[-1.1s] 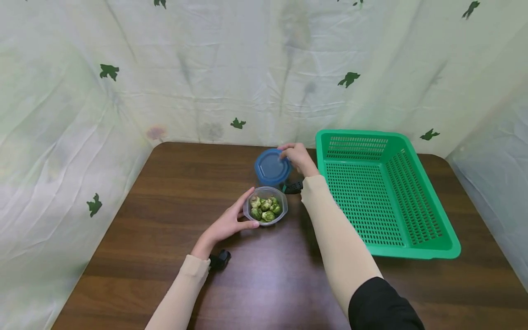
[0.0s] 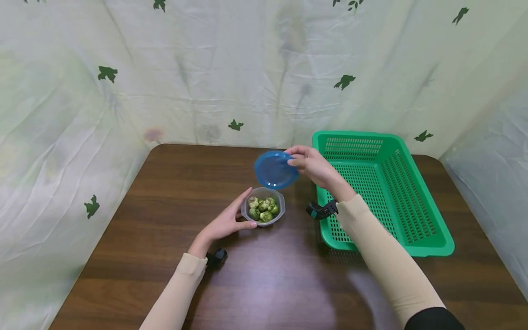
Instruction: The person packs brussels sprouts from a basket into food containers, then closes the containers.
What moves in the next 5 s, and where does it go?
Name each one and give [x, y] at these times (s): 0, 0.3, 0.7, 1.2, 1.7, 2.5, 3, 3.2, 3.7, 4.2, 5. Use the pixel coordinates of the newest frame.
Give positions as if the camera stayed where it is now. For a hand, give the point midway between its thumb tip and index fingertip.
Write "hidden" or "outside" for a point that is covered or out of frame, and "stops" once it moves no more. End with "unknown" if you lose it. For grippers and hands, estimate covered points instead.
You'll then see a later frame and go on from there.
round blue plastic lid: [276, 171] [276, 175] [272, 181] [262, 188] [262, 187] [264, 195] [262, 202] stops
left hand: [246, 205] [246, 205] [245, 197] [249, 184] [250, 185] [251, 195] [250, 202] stops
right hand: [278, 158] [279, 166] [277, 178] [270, 186] [270, 191] [263, 195] [262, 198] stops

